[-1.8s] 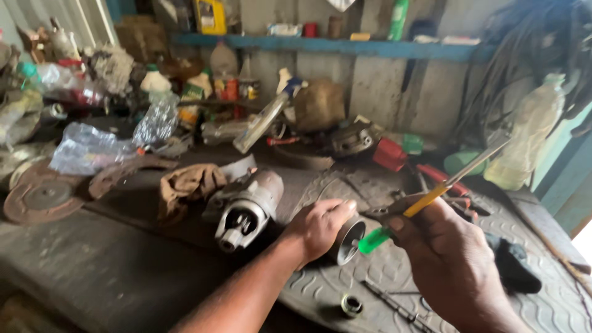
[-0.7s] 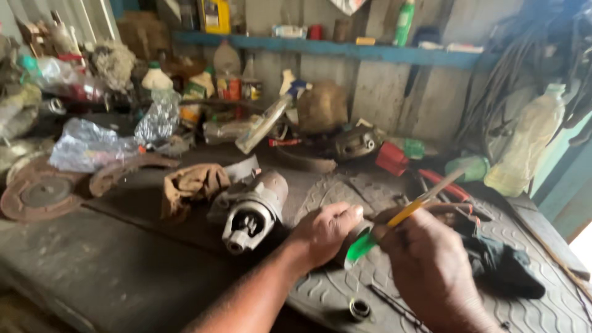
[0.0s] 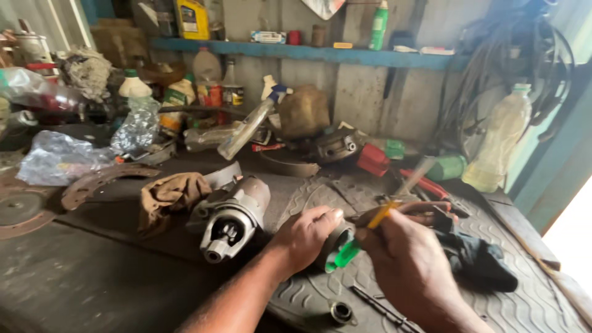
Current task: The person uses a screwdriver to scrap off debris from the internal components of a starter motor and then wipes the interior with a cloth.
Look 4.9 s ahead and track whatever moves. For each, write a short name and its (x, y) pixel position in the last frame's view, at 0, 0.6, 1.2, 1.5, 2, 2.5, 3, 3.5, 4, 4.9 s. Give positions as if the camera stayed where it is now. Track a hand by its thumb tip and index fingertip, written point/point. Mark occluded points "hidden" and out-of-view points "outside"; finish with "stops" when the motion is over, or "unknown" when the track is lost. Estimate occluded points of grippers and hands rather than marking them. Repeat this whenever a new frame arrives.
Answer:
screwdriver with green handle and yellow shaft: (377, 219) (375, 216) (405, 207) (388, 216) (406, 206) (387, 214) (404, 246) (394, 285) stops
round metal starter motor end cap: (335, 246) (335, 240) (339, 241) (341, 245) (336, 241) (336, 241) (341, 221) (359, 220) (357, 229) (360, 243)
left hand: (339, 211)/(337, 223) (338, 208)/(337, 220) (344, 210)/(338, 224) (345, 209)/(343, 215) (340, 209)/(334, 223) (337, 206)/(331, 225) (327, 188)/(342, 192) (341, 194)/(356, 191) (349, 201)/(363, 204) (361, 215)/(368, 220)
right hand: (360, 229)/(366, 225) (359, 233)/(367, 231) (380, 223)/(385, 217) (367, 225)/(374, 222) (378, 225)/(380, 217) (370, 226)/(376, 219) (404, 223)/(406, 209) (380, 223)/(376, 218) (378, 226)/(382, 221) (373, 233)/(385, 222)

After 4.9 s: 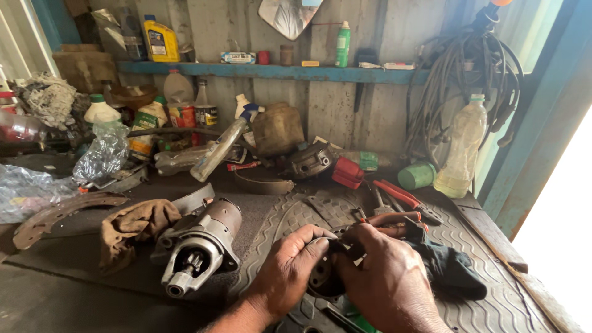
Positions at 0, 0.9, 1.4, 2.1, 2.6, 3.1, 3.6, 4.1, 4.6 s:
round metal starter motor end cap: (326, 270) (306, 247) (315, 250) (325, 271) (334, 277) (331, 273) (333, 288) (325, 297) (326, 277)
left hand: (324, 241)/(333, 245) (290, 213)/(300, 229) (302, 227)/(313, 227) (315, 246)/(329, 243) (324, 250)/(333, 242) (317, 247)/(327, 243) (330, 263)/(336, 248) (326, 263)/(329, 255) (317, 245)/(314, 247)
right hand: (339, 259)/(350, 246) (336, 263)/(335, 244) (338, 301)/(325, 244) (335, 252)/(341, 235) (346, 253)/(350, 247) (345, 259)/(353, 240) (341, 260)/(345, 250) (335, 268)/(338, 259) (337, 259)/(343, 241)

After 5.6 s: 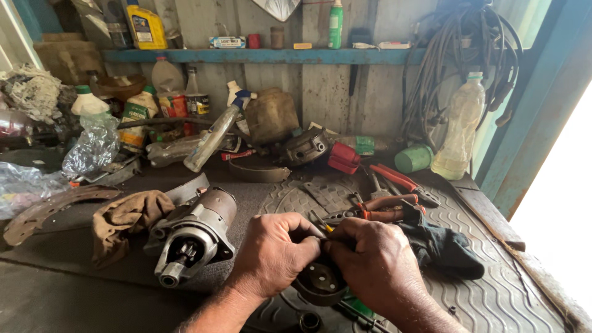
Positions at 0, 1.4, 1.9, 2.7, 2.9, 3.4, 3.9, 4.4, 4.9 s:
round metal starter motor end cap: (321, 277) (324, 277) (336, 249) (339, 238) (336, 235) (337, 238) (307, 217) (290, 222) (283, 214)
dark cloth rag: (442, 248) (442, 248) (442, 248) (442, 248) (442, 248) (442, 248) (444, 242) (421, 221) (301, 267)
left hand: (318, 240)/(320, 238) (316, 243)/(323, 242) (324, 230)/(332, 232) (338, 249)/(343, 220) (326, 229)/(337, 220) (327, 238)/(338, 216) (288, 200)/(301, 203) (272, 190)/(292, 205) (267, 187)/(282, 192)
right hand: (324, 244)/(334, 238) (334, 250)/(335, 239) (345, 229)/(351, 225) (352, 223)/(357, 229) (349, 223)/(347, 234) (351, 222)/(348, 232) (393, 229)/(399, 212) (444, 187)/(442, 189) (324, 272)/(318, 255)

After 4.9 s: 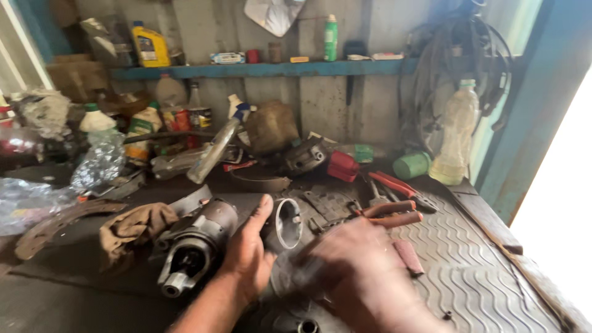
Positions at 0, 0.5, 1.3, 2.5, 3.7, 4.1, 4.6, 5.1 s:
round metal starter motor end cap: (282, 225) (283, 227) (303, 233) (308, 242) (315, 241) (313, 243) (314, 238) (307, 239)
dark cloth rag: (301, 276) (316, 309) (327, 249) (304, 267) (313, 270) (311, 257) (311, 267) (314, 261)
left hand: (265, 199)/(281, 203) (264, 200)/(280, 202) (287, 210)/(308, 213) (284, 212)/(300, 215) (306, 238)/(303, 221) (297, 239)/(306, 220) (302, 233)/(302, 211) (289, 228)/(294, 205)
right hand: (323, 280)/(317, 263) (330, 316)/(312, 299) (322, 247)/(332, 232) (304, 288)/(299, 274) (315, 278)/(305, 265) (317, 295)/(318, 285) (315, 289)/(304, 262) (319, 284)/(306, 264)

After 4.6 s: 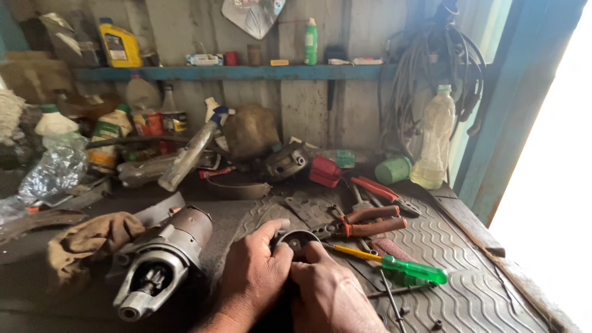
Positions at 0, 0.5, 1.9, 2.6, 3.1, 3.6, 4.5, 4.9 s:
round metal starter motor end cap: (297, 246) (290, 248) (283, 257) (287, 253) (287, 268) (280, 257) (288, 277) (288, 277)
dark cloth rag: (294, 277) (297, 271) (412, 224) (285, 300) (311, 265) (289, 284) (384, 237) (378, 236)
left hand: (284, 241)/(285, 218) (271, 236)/(276, 211) (275, 233)/(282, 219) (277, 239)/(285, 224) (270, 248)/(281, 234) (278, 244)/(285, 235) (297, 241)/(276, 198) (329, 283)/(300, 224)
right hand: (298, 302)/(287, 272) (302, 296)/(288, 274) (430, 189)/(429, 184) (305, 317)/(286, 297) (333, 266)/(310, 257) (312, 294)/(285, 272) (387, 227)/(381, 212) (384, 228)/(375, 213)

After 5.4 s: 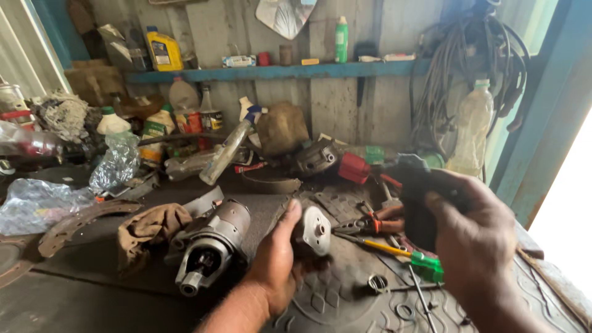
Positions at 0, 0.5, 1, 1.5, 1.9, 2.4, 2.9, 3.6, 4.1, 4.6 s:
round metal starter motor end cap: (312, 232) (316, 241) (342, 259) (348, 257) (354, 256) (361, 254) (350, 253) (333, 234) (337, 230) (343, 236)
dark cloth rag: (422, 199) (311, 221) (350, 224) (318, 203) (331, 289) (390, 227) (356, 232) (432, 222) (427, 229) (413, 218)
left hand: (290, 209)/(315, 223) (304, 222)/(350, 227) (321, 222)/(353, 253) (300, 220)/(339, 220) (330, 216)/(373, 226) (377, 271)/(379, 232) (372, 290)/(365, 226) (349, 265)/(318, 191) (348, 254)/(326, 184) (353, 261)/(335, 203)
right hand: (428, 193)/(426, 172) (316, 251)/(327, 203) (358, 229)/(343, 214) (295, 277)/(296, 222) (322, 255)/(307, 218) (412, 199)/(402, 184) (362, 226)/(350, 220) (465, 185)/(451, 179) (449, 193)/(441, 184) (415, 205)/(409, 191)

